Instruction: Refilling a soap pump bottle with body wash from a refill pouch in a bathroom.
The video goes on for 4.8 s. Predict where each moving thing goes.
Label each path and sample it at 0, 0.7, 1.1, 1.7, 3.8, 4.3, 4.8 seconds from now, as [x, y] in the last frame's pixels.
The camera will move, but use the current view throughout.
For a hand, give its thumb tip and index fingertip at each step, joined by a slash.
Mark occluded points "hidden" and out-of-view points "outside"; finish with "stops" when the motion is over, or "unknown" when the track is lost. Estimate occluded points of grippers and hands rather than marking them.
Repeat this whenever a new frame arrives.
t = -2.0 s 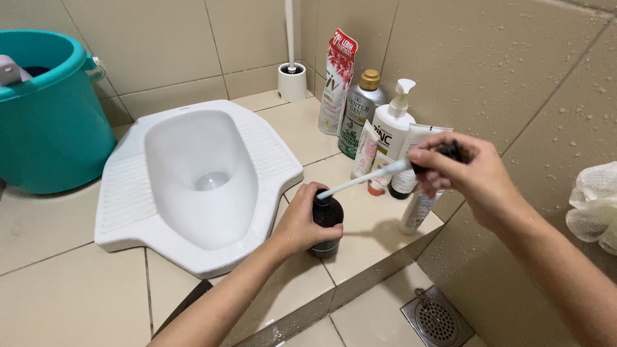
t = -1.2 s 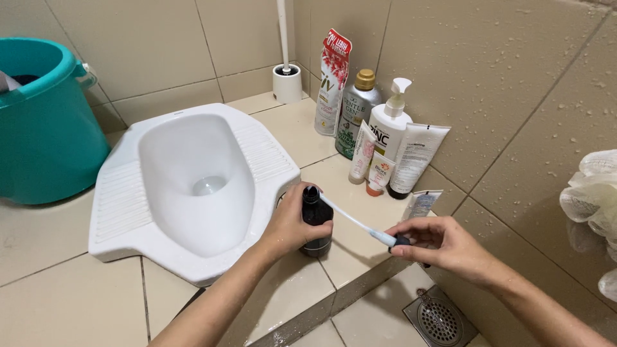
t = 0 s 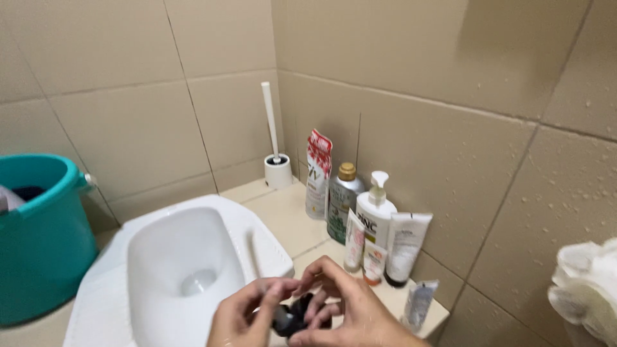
black pump head with white dip tube: [280, 314] [183, 287] [178, 311] outside [342, 325] [357, 339] outside
red and white Giv refill pouch: [317, 175] [310, 181] [305, 143] outside [443, 295] [412, 268] [418, 274]
left hand: [283, 289]/[292, 283] [219, 262]/[217, 264] [214, 292]/[208, 279] outside [376, 281]/[368, 290] [347, 280]/[353, 287] [341, 297]/[358, 297]
right hand: [298, 341]/[301, 289] [311, 148]/[310, 151] [346, 76]/[344, 100] [451, 328]/[442, 311] unknown

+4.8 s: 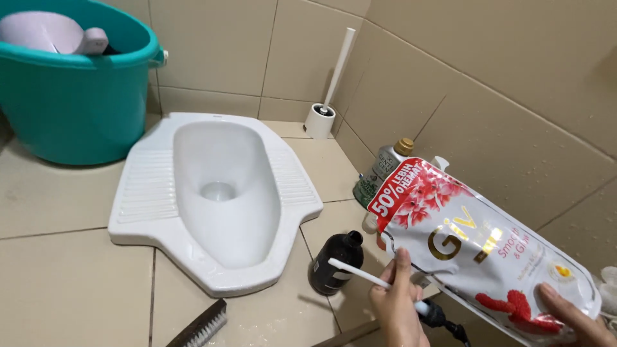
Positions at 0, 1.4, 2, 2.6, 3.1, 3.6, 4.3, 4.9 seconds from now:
red and white Giv refill pouch: [477, 251] [477, 230] [480, 229] [482, 231] [485, 231] [477, 233] [472, 231] [470, 233]
left hand: [402, 250]/[412, 255] [394, 250]/[410, 258] [394, 249]/[409, 253] [394, 248]/[409, 257] [393, 245]/[410, 265] [397, 241]/[406, 267] [394, 238]/[401, 262] [392, 241]/[401, 263]
right hand: [548, 321]/[565, 285] [559, 260]/[556, 236] [556, 262]/[576, 227] [557, 259]/[574, 223] [561, 263]/[581, 230] [549, 264]/[567, 232] stops

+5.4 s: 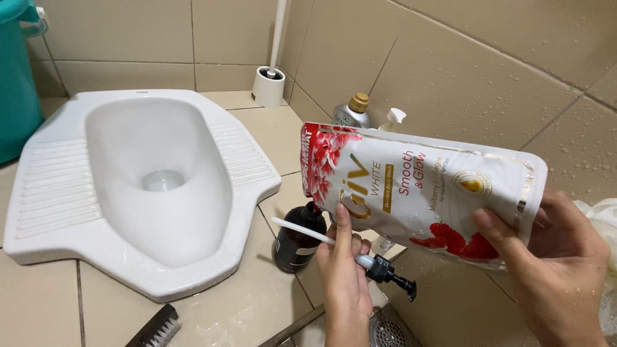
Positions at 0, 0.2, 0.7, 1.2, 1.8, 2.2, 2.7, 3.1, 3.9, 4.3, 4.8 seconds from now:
black pump head with white dip tube: [359, 258] [359, 259] [358, 260] [360, 260] [360, 255] [358, 255] [359, 252] [362, 253] [368, 257] [368, 258] [379, 264]
red and white Giv refill pouch: [415, 193] [414, 194] [416, 194] [416, 193] [423, 190] [423, 190] [425, 187] [429, 191] [443, 193] stops
left hand: [339, 208]/[349, 226] [338, 208]/[349, 222] [339, 210]/[346, 224] [342, 210]/[349, 227] [343, 203]/[352, 218] [342, 202]/[348, 221] [343, 205]/[352, 214] [347, 207]/[357, 206] [353, 204]/[367, 213] [351, 204]/[362, 219] [366, 210]/[377, 224]
right hand: [485, 218]/[500, 191] [485, 219]/[501, 190] [487, 220]/[502, 192] [491, 218]/[503, 197] [493, 214]/[512, 195] [496, 221]/[515, 208] [498, 225]/[532, 196] [466, 240]/[532, 184] [492, 225]/[536, 180] [494, 225]/[532, 184] [499, 222]/[529, 184]

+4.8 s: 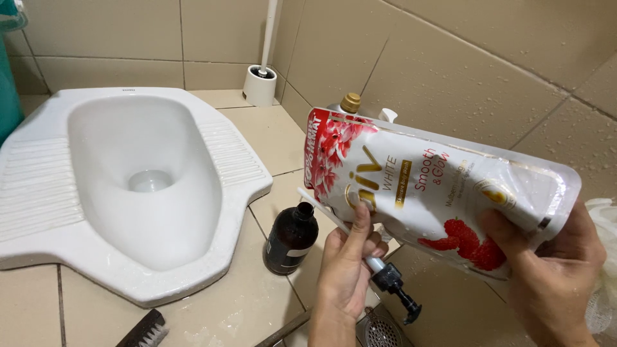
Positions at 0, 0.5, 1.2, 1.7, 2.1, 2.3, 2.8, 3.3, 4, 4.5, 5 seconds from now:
red and white Giv refill pouch: [431, 189] [425, 189] [420, 188] [417, 190] [419, 189] [414, 191] [409, 189] [412, 186] [414, 185] [410, 183] [408, 183]
left hand: [360, 207]/[370, 221] [361, 206]/[381, 219] [359, 205]/[376, 216] [357, 207]/[375, 215] [358, 207]/[374, 217] [354, 208]/[371, 214] [351, 206]/[367, 215] [346, 205]/[367, 213] [340, 200]/[367, 202] [345, 202]/[364, 206] [346, 202]/[361, 203]
right hand: [491, 217]/[519, 180] [491, 216]/[515, 181] [487, 213]/[509, 180] [485, 216]/[505, 181] [485, 215]/[506, 183] [479, 215]/[500, 185] [476, 214]/[495, 183] [480, 206]/[496, 181] [485, 203]/[505, 173] [485, 205]/[502, 170] [480, 208]/[493, 170]

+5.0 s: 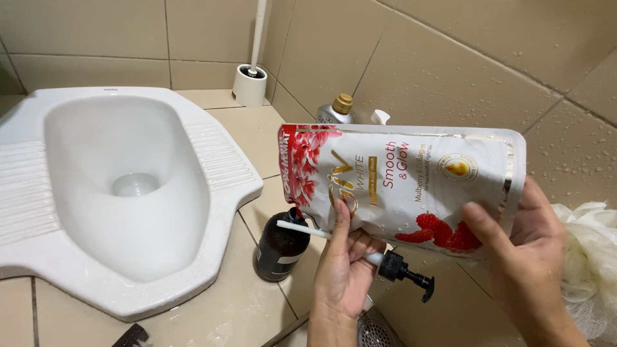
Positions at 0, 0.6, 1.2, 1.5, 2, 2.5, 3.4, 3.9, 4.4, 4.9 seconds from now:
black pump head with white dip tube: [371, 257] [370, 254] [370, 253] [371, 251] [372, 252] [371, 251] [375, 245] stops
red and white Giv refill pouch: [399, 186] [394, 185] [392, 182] [387, 179] [385, 178] [388, 176] [403, 172] [397, 173] stops
left hand: [336, 205]/[352, 206] [335, 206]/[352, 210] [334, 205]/[357, 200] [331, 203]/[355, 200] [329, 205]/[347, 208] [308, 207]/[345, 210] [313, 199]/[339, 227] [312, 200]/[337, 229] [311, 200]/[337, 225] [316, 201]/[337, 227]
right hand: [470, 212]/[484, 172] [448, 221]/[464, 168] [452, 224]/[451, 192] [429, 230]/[427, 199] [438, 213]/[440, 190] [443, 204]/[443, 181] [461, 201]/[460, 176] [457, 202]/[456, 178] [456, 203]/[459, 174] [452, 202]/[454, 175]

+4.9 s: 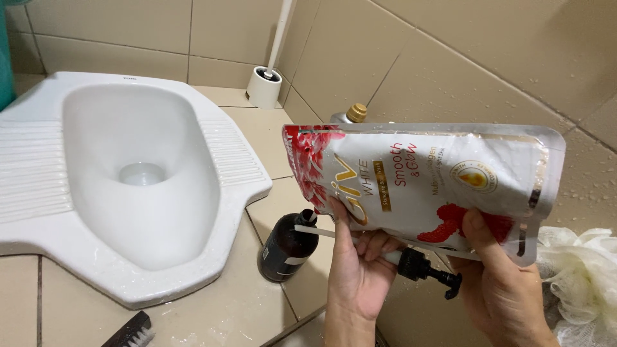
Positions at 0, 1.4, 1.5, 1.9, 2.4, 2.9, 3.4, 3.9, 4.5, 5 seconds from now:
black pump head with white dip tube: [388, 255] [372, 251] [372, 252] [373, 252] [373, 249] [381, 246] [378, 247] [375, 249] stops
red and white Giv refill pouch: [418, 187] [388, 175] [388, 174] [388, 174] [390, 168] [411, 166] [402, 168] [395, 168] [390, 167] [379, 168]
left hand: [334, 205]/[353, 233] [321, 207]/[347, 214] [319, 207]/[348, 209] [301, 207]/[349, 224] [303, 204]/[350, 212] [309, 196]/[356, 203] [311, 199]/[349, 212] [310, 201]/[345, 218] [310, 202]/[339, 231] [306, 205]/[337, 229]
right hand: [475, 219]/[476, 193] [424, 217]/[419, 205] [426, 214]/[420, 209] [431, 210]/[428, 202] [434, 203]/[432, 191] [450, 205]/[449, 197] [441, 208]/[443, 202] [437, 210]/[442, 189] [433, 210]/[438, 191] [426, 208]/[427, 188]

